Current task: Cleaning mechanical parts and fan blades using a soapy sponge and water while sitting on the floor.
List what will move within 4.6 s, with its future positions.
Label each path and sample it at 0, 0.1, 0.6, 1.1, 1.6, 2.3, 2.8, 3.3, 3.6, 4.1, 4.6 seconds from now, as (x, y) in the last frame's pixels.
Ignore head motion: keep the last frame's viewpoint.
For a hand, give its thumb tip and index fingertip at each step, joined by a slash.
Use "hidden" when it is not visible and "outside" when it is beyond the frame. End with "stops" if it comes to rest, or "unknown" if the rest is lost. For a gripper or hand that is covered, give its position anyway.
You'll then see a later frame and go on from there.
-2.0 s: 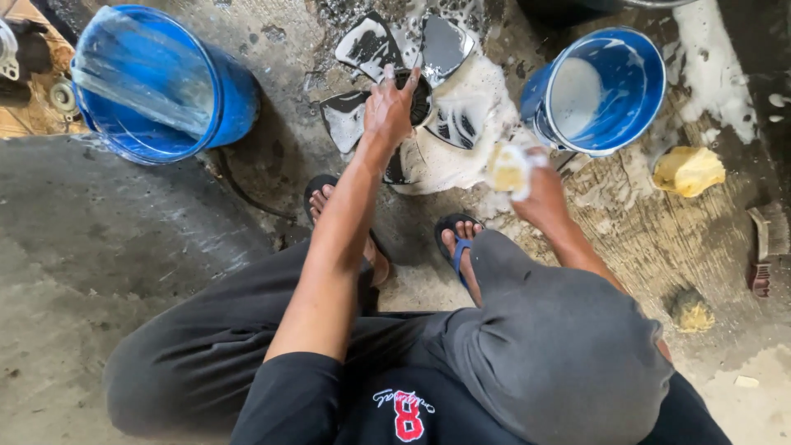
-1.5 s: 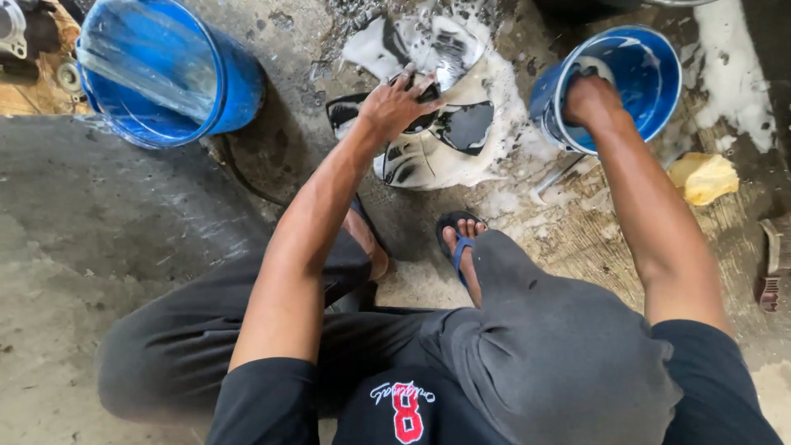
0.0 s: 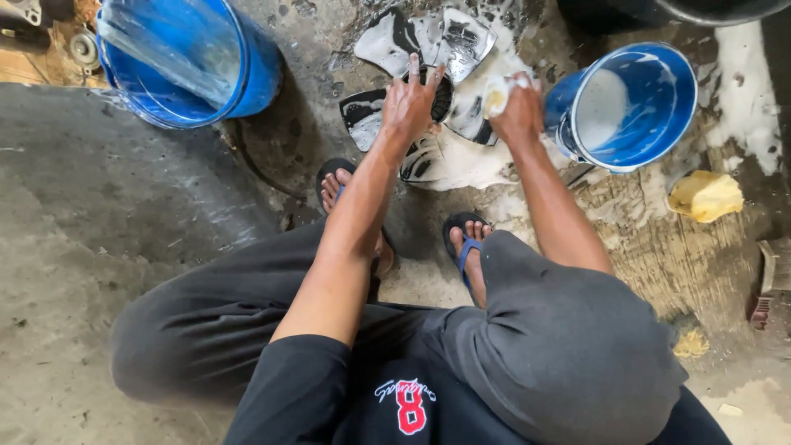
black five-blade fan: (424, 96) (422, 95) (432, 96) (428, 96) (427, 99) (426, 85) (428, 83) (421, 50) (442, 21) (436, 7) outside
soapy yellow sponge: (498, 98) (479, 120) (488, 137) (486, 119) (466, 98) (528, 122) (620, 70) (660, 48) (542, 20) (466, 10) (460, 29)
left hand: (432, 121)/(444, 61) (433, 123)/(445, 58) (439, 127)/(449, 59) (434, 130)/(446, 66) (434, 133)/(444, 68) (430, 120)/(406, 75) (405, 136)/(380, 137) (390, 97)/(382, 92) (416, 14)/(403, 5) outside outside
right hand: (497, 118)/(500, 108) (486, 129)/(486, 115) (497, 138)/(496, 118) (482, 123)/(492, 101) (475, 114)/(477, 101) (530, 144)/(549, 119) (600, 104)/(611, 99) (664, 49)/(651, 34) (530, 37)/outside (475, 13)/outside (476, 39)/(463, 23)

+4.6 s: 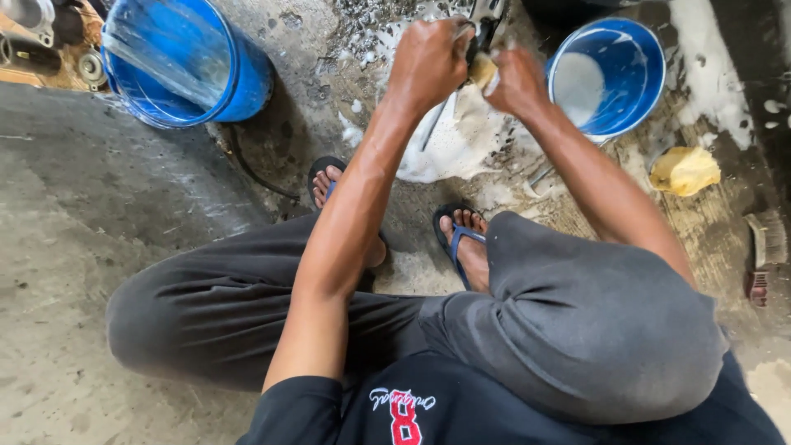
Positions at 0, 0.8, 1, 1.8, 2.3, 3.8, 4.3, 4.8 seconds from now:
black five-blade fan: (473, 47) (467, 51) (470, 51) (462, 85) (474, 108) (471, 48) (466, 57) (468, 61)
soapy yellow sponge: (483, 70) (486, 55) (474, 71) (497, 111) (493, 113) (602, 95) (498, 26) (489, 41)
left hand: (464, 33)/(463, 29) (455, 29)/(458, 23) (457, 31)/(461, 25) (413, 142)/(406, 112) (424, 207)/(427, 148) (437, 52)/(439, 49) (435, 49)/(443, 23) (442, 52)/(449, 28)
right hand: (499, 79)/(486, 66) (498, 64)/(489, 52) (481, 83)/(475, 83) (517, 104)/(497, 94) (494, 99)/(480, 92) (625, 106)/(618, 85) (515, 9)/outside (487, 34)/(484, 33)

